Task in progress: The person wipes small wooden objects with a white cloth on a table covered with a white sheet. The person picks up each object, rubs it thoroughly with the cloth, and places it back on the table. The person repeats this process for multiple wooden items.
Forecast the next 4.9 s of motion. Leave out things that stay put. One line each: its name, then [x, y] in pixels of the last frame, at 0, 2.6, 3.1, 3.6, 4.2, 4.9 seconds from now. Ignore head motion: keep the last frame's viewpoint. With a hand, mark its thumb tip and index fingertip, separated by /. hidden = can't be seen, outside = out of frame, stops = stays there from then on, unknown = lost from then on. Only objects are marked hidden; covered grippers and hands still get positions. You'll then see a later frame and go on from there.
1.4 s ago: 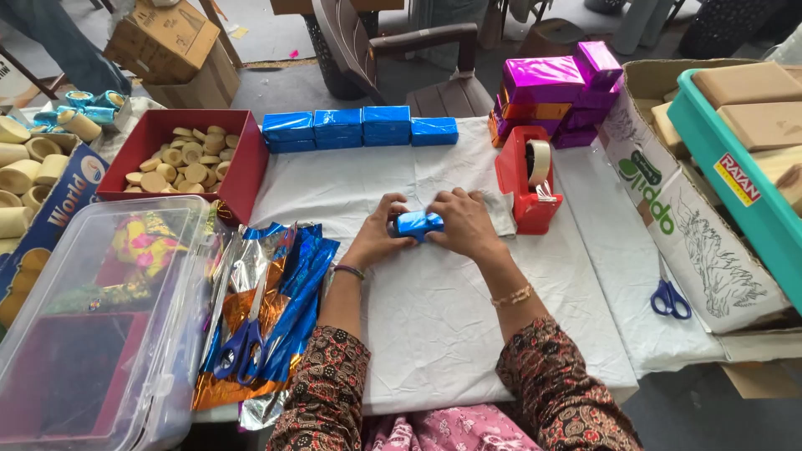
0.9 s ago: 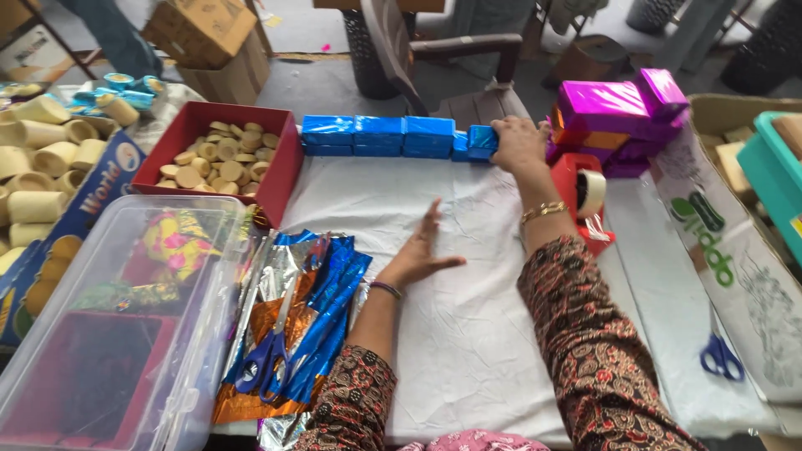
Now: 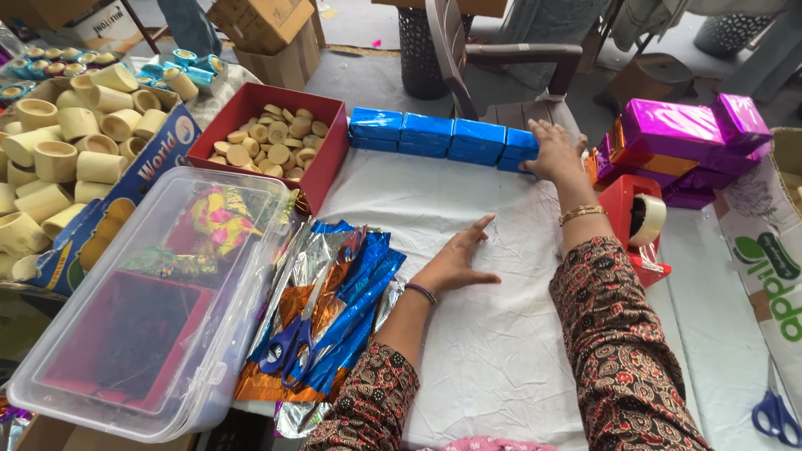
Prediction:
blue foil-wrapped block: [523, 145] [558, 175] stops
white wiping cloth: hidden [539, 297] [585, 385] [479, 221] [519, 257] [528, 258]
plain wooden block: hidden hidden [581, 241] [506, 253] stops
left hand: [499, 283]/[492, 214] [557, 316]/[547, 274] [583, 403]/[589, 373] [502, 240]/[488, 237] [515, 270]/[513, 246] [523, 264]/[518, 235]

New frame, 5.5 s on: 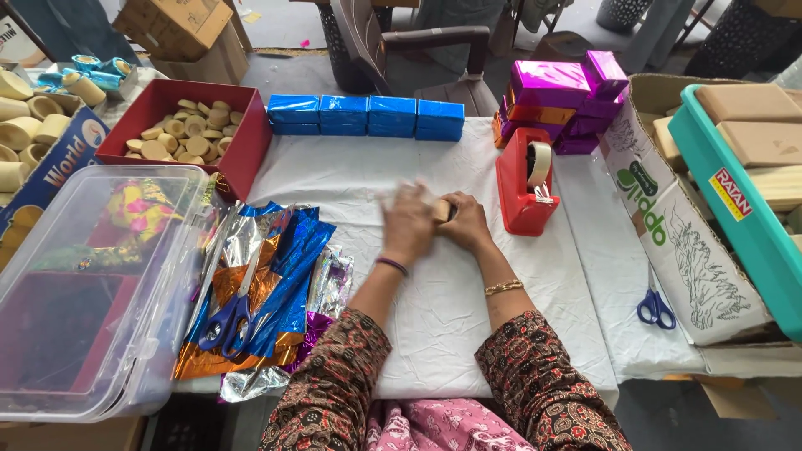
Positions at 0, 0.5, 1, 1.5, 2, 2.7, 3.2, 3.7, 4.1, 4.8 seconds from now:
white wiping cloth: [416, 193] [451, 205] [413, 193] [408, 195] [420, 205] stops
red tape dispenser: [528, 182] [528, 182] [528, 182] [528, 182] [528, 182] [560, 181] [565, 204] [573, 211] stops
stack of purple and orange wrapped blocks: [561, 103] [561, 103] [561, 103] [561, 103] [561, 103] [561, 103] [561, 103] [574, 104] [574, 99] [581, 100]
left hand: [435, 207]/[432, 194] [449, 209]/[440, 187] [426, 205]/[420, 184] [422, 201]/[411, 184] [438, 209]/[420, 192] [438, 207]/[420, 191] [440, 206]/[422, 191] [438, 200]/[421, 188] stops
right hand: [435, 220]/[442, 201] [440, 212]/[445, 199] [433, 226]/[443, 205] [431, 231]/[442, 204] [519, 198]/[594, 159] [546, 208]/[594, 181] [528, 218]/[579, 174] [474, 123]/[493, 110] [489, 127]/[510, 105] [498, 126]/[518, 105]

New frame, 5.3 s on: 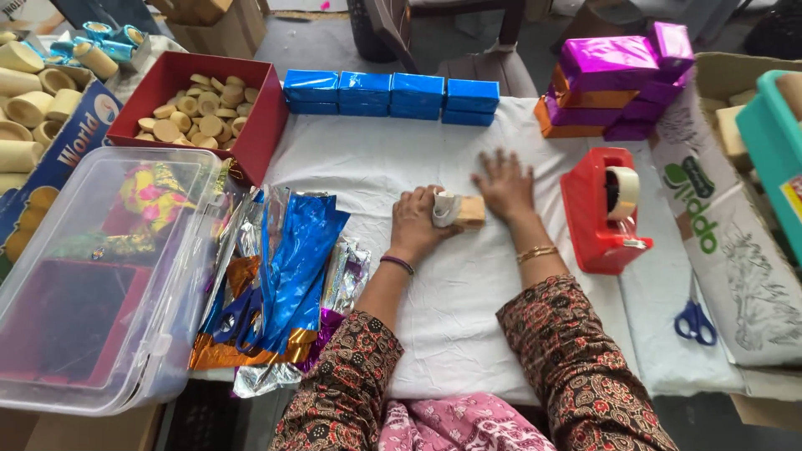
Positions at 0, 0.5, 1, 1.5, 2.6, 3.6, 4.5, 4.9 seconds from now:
blue foil-wrapped block: [472, 95] [472, 95] [474, 85] [463, 81] [449, 78] [451, 95] stops
white wiping cloth: [444, 209] [453, 253] [439, 245] [439, 245] [439, 245] [439, 245] [440, 216] [445, 317]
plain wooden block: [462, 210] [473, 254] [472, 242] [472, 242] [472, 242] [472, 242] [461, 210] [465, 204]
red box of wooden discs: [199, 113] [199, 113] [199, 113] [193, 95] [185, 89] [177, 108] stops
row of blue foil-wrapped blocks: [381, 95] [381, 95] [381, 95] [381, 95] [365, 79] [361, 94] stops
left hand: [460, 234]/[441, 191] [467, 281]/[450, 231] [339, 95]/[296, 88] [252, 133]/[229, 122] [244, 131]/[221, 124] [422, 185]/[421, 150] [442, 222]/[452, 190] [428, 341]/[462, 320]
right hand: [472, 173]/[481, 149] [455, 164]/[459, 145] [472, 112]/[491, 95] [472, 101]/[499, 76] [450, 121]/[468, 90] [475, 138]/[497, 118] [470, 241]/[475, 187] [478, 231]/[481, 193]

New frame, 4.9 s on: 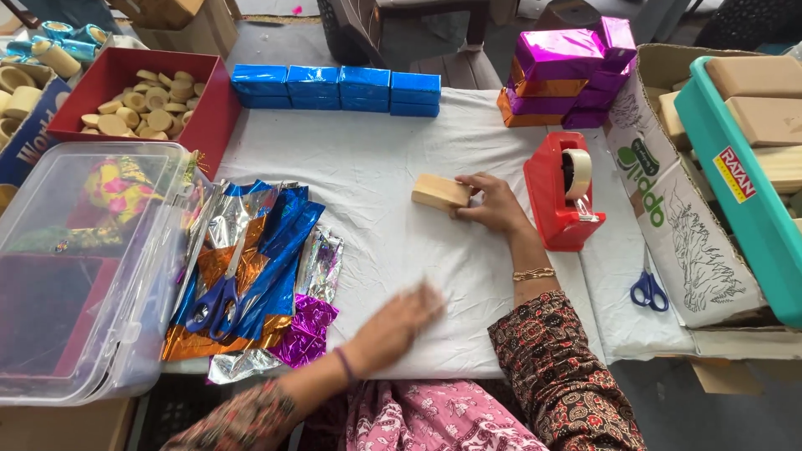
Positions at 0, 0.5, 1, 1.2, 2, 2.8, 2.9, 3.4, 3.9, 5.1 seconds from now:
white wiping cloth: [426, 298] [423, 138] [447, 197] [416, 176] [450, 195] [447, 198] [445, 197] [423, 195] [402, 184] [407, 175]
plain wooden block: [441, 193] [439, 185] [418, 192] [433, 191] [419, 191] [421, 198] [420, 196] [436, 196] [424, 191] [430, 194]
left hand: [410, 319]/[441, 297] [431, 171]/[431, 137] [446, 207]/[450, 179] [430, 195]/[419, 163] [447, 210]/[441, 179] [453, 218]/[452, 187] [444, 211]/[446, 179] [425, 211]/[427, 177] [402, 204]/[404, 168] [424, 186]/[421, 163]
right hand: [453, 216]/[454, 180] [434, 207]/[443, 173] [442, 202]/[448, 177] [439, 210]/[447, 180] [445, 208]/[450, 183] [449, 211]/[450, 183] [446, 215]/[448, 184] [444, 217]/[449, 182] [437, 216]/[441, 182] [435, 213]/[434, 188]

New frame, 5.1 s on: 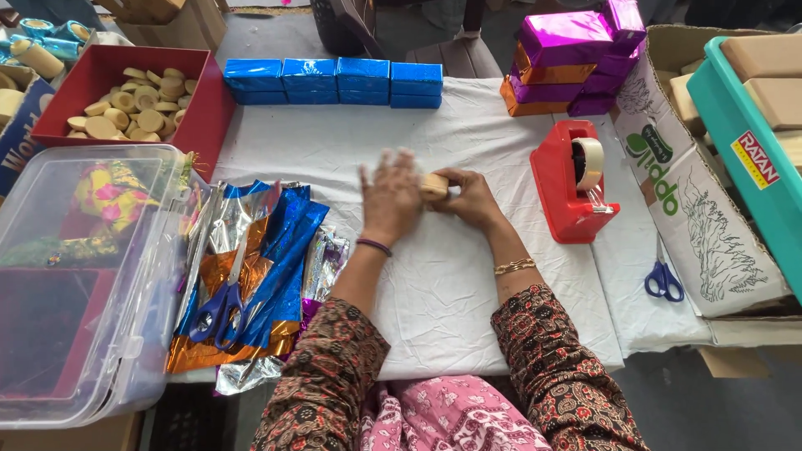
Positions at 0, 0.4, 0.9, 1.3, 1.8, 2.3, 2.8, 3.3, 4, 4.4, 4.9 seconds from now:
white wiping cloth: [401, 168] [401, 172] [397, 174] [396, 177] [394, 167] [439, 188] [424, 215] [408, 229] [443, 178] [424, 188] [438, 170]
plain wooden block: [426, 187] [426, 190] [423, 185] [422, 184] [424, 189] [408, 184] [415, 187] [422, 182] [428, 187] stops
left hand: [420, 180]/[415, 155] [417, 183]/[415, 155] [410, 179]/[405, 157] [402, 175]/[390, 152] [412, 185]/[400, 154] [435, 191]/[424, 161] [414, 211]/[389, 158] [410, 197]/[405, 176] [431, 202]/[419, 188] stops
right hand: [432, 206]/[430, 180] [432, 209]/[432, 177] [431, 208]/[430, 180] [431, 209]/[431, 178] [433, 210]/[429, 180] [438, 202]/[434, 180] [434, 209]/[438, 149] [417, 238]/[408, 228] [435, 185]/[432, 173] [424, 189]/[421, 179] [430, 178]/[430, 159]

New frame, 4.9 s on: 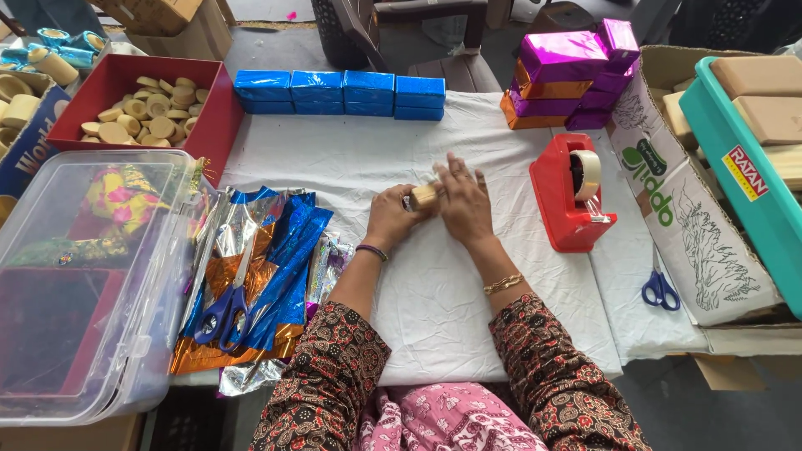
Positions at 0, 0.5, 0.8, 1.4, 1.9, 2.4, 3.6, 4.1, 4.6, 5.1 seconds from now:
white wiping cloth: [440, 178] [441, 179] [443, 175] [432, 180] [424, 182] [412, 184] [447, 174] [421, 179] [458, 170] [390, 176]
plain wooden block: [430, 195] [430, 196] [432, 196] [440, 188] [444, 189] [446, 187] [431, 193] [442, 186] [439, 191] [376, 162]
left hand: [432, 205]/[417, 197] [430, 209]/[419, 196] [428, 205]/[418, 195] [430, 210]/[420, 194] [430, 208]/[418, 200] [429, 205]/[418, 197] [435, 211]/[418, 195] [431, 207]/[416, 197] [439, 215]/[423, 180] [377, 164]/[382, 154]
right hand: [432, 186]/[432, 166] [432, 186]/[434, 168] [433, 189]/[433, 165] [437, 188]/[441, 165] [432, 190]/[431, 168] [422, 195]/[423, 173] [445, 185]/[442, 164] [428, 192]/[425, 168] [462, 170]/[465, 164] [412, 199]/[402, 170]

